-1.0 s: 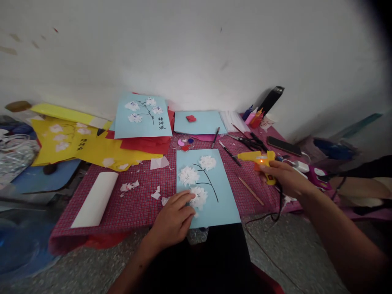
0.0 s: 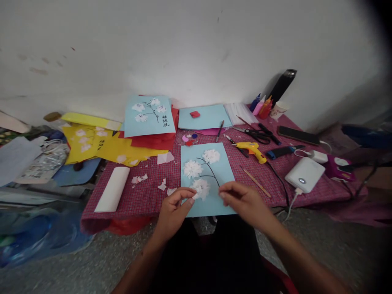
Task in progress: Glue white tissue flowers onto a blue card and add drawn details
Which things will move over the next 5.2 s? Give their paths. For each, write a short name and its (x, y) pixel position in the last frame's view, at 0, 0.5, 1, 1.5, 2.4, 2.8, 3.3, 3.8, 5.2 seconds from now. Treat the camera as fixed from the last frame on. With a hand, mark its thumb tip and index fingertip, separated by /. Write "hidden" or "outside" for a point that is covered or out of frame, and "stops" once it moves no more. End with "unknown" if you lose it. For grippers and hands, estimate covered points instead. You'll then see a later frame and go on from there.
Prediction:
small white tissue petal: (195, 197) (201, 207) (203, 188) (201, 190) (200, 189) hidden hidden hidden hidden
left hand: (193, 199)/(195, 199) (197, 209)/(202, 208) (199, 209)/(203, 204) (199, 209)/(201, 204) (194, 208)/(197, 204) (190, 204)/(194, 193) (202, 205)/(204, 187) (202, 209)/(202, 196) (202, 203)/(202, 192)
right hand: (223, 193)/(221, 192) (202, 207)/(203, 209) (206, 185)/(206, 188) (205, 185)/(205, 188) (204, 189)/(203, 187) (243, 187)/(242, 186) (242, 187)/(239, 187) stops

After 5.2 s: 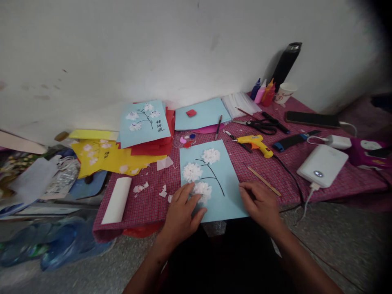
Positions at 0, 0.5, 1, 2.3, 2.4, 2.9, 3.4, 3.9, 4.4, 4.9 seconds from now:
yellow hot glue gun: (256, 142) (256, 142) (256, 142) (262, 138) (265, 145) (234, 188) (218, 194) (215, 193) stops
right hand: (242, 190)/(238, 189) (242, 190)/(238, 188) (242, 189)/(239, 188) (262, 154)/(266, 147) (261, 161)/(264, 156) (233, 195)/(239, 189) (226, 199)/(229, 197) stops

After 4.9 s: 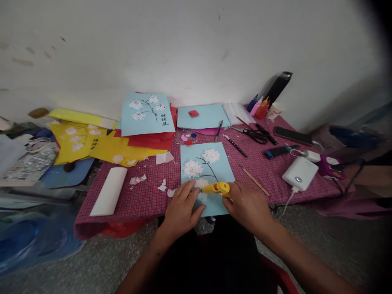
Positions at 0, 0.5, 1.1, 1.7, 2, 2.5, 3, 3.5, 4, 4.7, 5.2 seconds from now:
yellow hot glue gun: (219, 189) (222, 188) (227, 183) (219, 185) (226, 185) (260, 157) (254, 153) (250, 151) stops
torn white tissue scrap: (162, 187) (162, 187) (162, 187) (162, 187) (162, 187) (162, 187) (162, 187) (162, 187) (167, 196) (193, 214) (199, 216)
left hand: (203, 206)/(201, 190) (202, 206)/(202, 190) (202, 206)/(200, 190) (202, 206)/(201, 190) (202, 206)/(201, 190) (201, 206)/(202, 190) (174, 216)/(179, 210) (158, 191)/(160, 186) (165, 200)/(167, 203) (190, 220)/(196, 220) (194, 219)/(199, 214)
right hand: (229, 195)/(229, 193) (229, 194)/(231, 192) (228, 191)/(235, 192) (223, 191)/(228, 188) (228, 192)/(233, 187) (257, 171)/(258, 169) unknown

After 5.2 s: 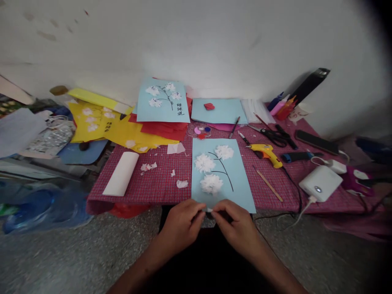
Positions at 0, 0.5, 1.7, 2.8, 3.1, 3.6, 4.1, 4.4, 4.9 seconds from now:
torn white tissue scrap: (208, 210) (217, 188) hidden hidden hidden hidden hidden hidden hidden
left hand: (202, 213)/(208, 208) (211, 198)/(211, 192) (208, 197)/(209, 186) (216, 190)/(216, 190) (211, 190)/(213, 186) (205, 197)/(214, 188) (207, 197)/(216, 186) (209, 196)/(216, 185) (215, 193)/(216, 188)
right hand: (216, 210)/(214, 213) (225, 189)/(224, 191) (214, 188)/(210, 189) (248, 187)/(244, 184) (248, 188)/(245, 185) (246, 188)/(243, 185) stops

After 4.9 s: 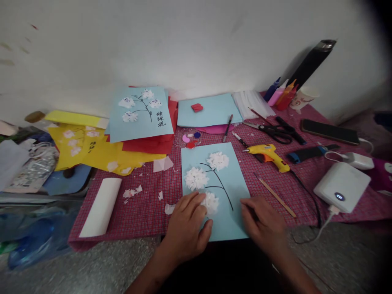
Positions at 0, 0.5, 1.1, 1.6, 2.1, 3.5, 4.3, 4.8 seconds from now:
left hand: (208, 221)/(209, 215) (209, 219)/(210, 212) (193, 216)/(195, 216) (195, 218)/(197, 217) (178, 224)/(187, 228) (179, 267)/(182, 266) (177, 268)/(177, 272) outside
right hand: (243, 208)/(240, 203) (244, 208)/(240, 202) (243, 207)/(240, 200) (243, 207)/(239, 201) (270, 239)/(264, 228) (193, 229)/(192, 224) (192, 246)/(192, 244) outside

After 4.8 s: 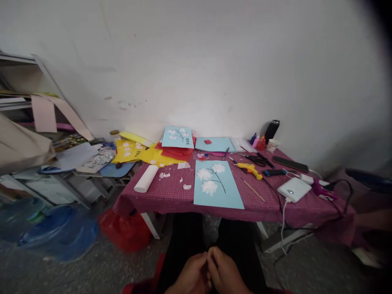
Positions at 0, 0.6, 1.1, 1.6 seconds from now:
left hand: (211, 251)/(212, 261) (200, 242)/(202, 253) (199, 238)/(199, 252) (198, 235)/(198, 248)
right hand: (209, 257)/(209, 265) (203, 268)/(195, 252) unknown

